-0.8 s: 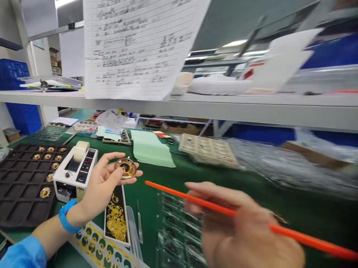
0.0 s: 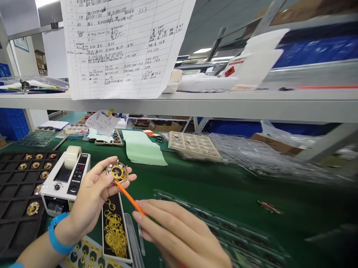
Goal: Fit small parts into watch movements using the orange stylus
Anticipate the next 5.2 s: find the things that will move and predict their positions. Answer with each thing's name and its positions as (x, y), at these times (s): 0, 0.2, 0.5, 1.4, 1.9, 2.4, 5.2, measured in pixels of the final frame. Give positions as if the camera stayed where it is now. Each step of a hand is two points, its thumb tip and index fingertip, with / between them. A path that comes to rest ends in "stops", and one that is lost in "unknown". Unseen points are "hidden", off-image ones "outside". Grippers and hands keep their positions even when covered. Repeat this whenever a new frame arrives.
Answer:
orange stylus: (137, 208) (186, 227) (171, 229) (165, 226) (160, 211) (164, 205) (198, 214)
gold watch case with movement: (117, 173) (123, 177) (129, 181) (128, 190) (134, 195) (136, 190) hidden
left hand: (117, 172)/(118, 159) (125, 179)/(124, 162) (134, 184)/(130, 167) (137, 189)/(137, 186) (137, 204)/(146, 183) (135, 197)/(142, 179) unknown
right hand: (151, 224)/(133, 219) (164, 212)/(153, 206) (148, 207)/(135, 202) (146, 198)/(141, 202) (145, 192)/(139, 193) (144, 195)/(146, 205) (204, 223)/(196, 221)

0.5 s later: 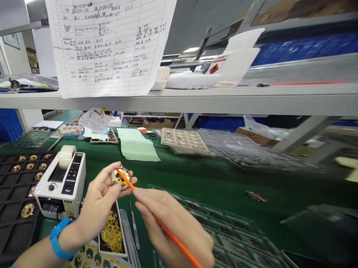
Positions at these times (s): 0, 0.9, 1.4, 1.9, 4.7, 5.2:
orange stylus: (159, 221) (155, 219) (151, 205) (154, 199) (187, 206) (132, 181)
gold watch case with movement: (121, 178) (120, 187) (126, 191) (128, 186) hidden (119, 171)
left hand: (125, 181)/(122, 164) (128, 186)/(128, 182) (129, 200)/(137, 179) (128, 193)/(134, 175) unknown
right hand: (138, 202)/(126, 198) (137, 193)/(132, 197) (136, 188)/(130, 189) (136, 191)/(137, 200) (192, 214)/(185, 213) (124, 182)/(118, 174)

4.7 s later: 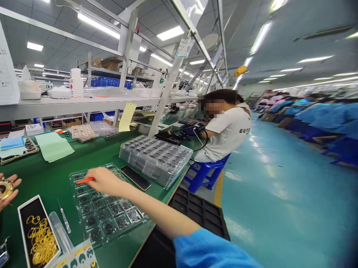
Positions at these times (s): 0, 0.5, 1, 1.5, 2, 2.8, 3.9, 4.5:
orange stylus: (85, 180) (37, 189) (59, 178) (56, 177) (55, 178) (50, 184) (50, 194) (52, 199)
gold watch case with movement: hidden (20, 188) (30, 188) (32, 190) (34, 191) (33, 192) (24, 194) (28, 199)
rose-gold watch back piece: hidden hidden (45, 173) (26, 188) (24, 191) (23, 191) (10, 194) (14, 200)
right hand: (87, 183)/(86, 185) (28, 195)/(20, 191) (46, 180)/(47, 187) (39, 184)/(43, 194) (38, 187)/(42, 196) (39, 189)/(41, 195) (35, 192)/(29, 193) (37, 193)/(30, 197)

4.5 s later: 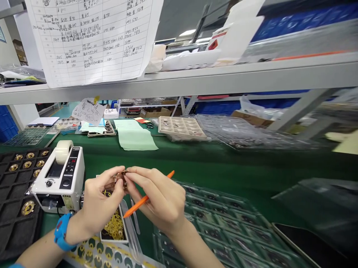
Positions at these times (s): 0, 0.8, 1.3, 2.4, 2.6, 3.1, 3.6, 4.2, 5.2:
orange stylus: (149, 195) (141, 186) (146, 198) (161, 179) (171, 183) (160, 175) (144, 176) (147, 177) (154, 173)
gold watch case with movement: (119, 177) (118, 172) (115, 182) (130, 167) (141, 165) (134, 170) (127, 185) (126, 185) (131, 180)
rose-gold watch back piece: (120, 177) (119, 171) (115, 181) (130, 167) (141, 164) (133, 169) (127, 186) (126, 185) (131, 180)
left hand: (121, 180)/(126, 170) (121, 175)/(118, 169) (126, 186)/(119, 181) (106, 209)/(101, 200) (56, 210)/(67, 218) (69, 198)/(68, 205) (125, 185)/(123, 201) (121, 184)/(123, 200) (103, 167)/(97, 178)
right hand: (129, 177)/(124, 178) (127, 174)/(125, 174) (127, 183)/(127, 196) (133, 172)/(138, 181) (142, 170)/(146, 173) (140, 175)/(141, 181) (134, 180)/(137, 195) (137, 180)/(138, 194) (141, 176)/(142, 190)

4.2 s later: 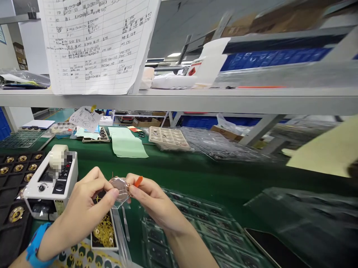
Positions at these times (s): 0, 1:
left hand: (114, 188)/(116, 203) (98, 171)/(92, 181)

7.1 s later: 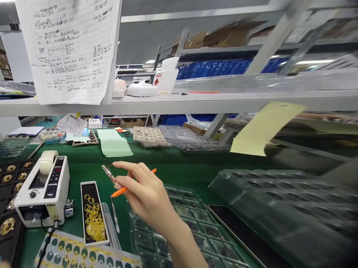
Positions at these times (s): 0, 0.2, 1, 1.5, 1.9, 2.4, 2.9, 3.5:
orange stylus: (133, 184) (131, 189) (125, 204) (121, 183) (124, 172) (140, 179) (131, 201) (108, 204)
gold watch case with movement: (110, 176) (107, 183) (96, 189) (98, 176) (112, 174) (113, 171) stops
gold watch case with movement: (7, 226) (7, 226) (7, 226) (7, 226) (7, 226) outside (88, 174) (87, 174)
right hand: (122, 178)/(115, 184) (119, 184)/(112, 188) (113, 199)/(100, 195) (109, 180)/(102, 182) (108, 169)/(113, 174) (127, 167)/(113, 182) (114, 192)/(107, 198) (107, 201)/(94, 200)

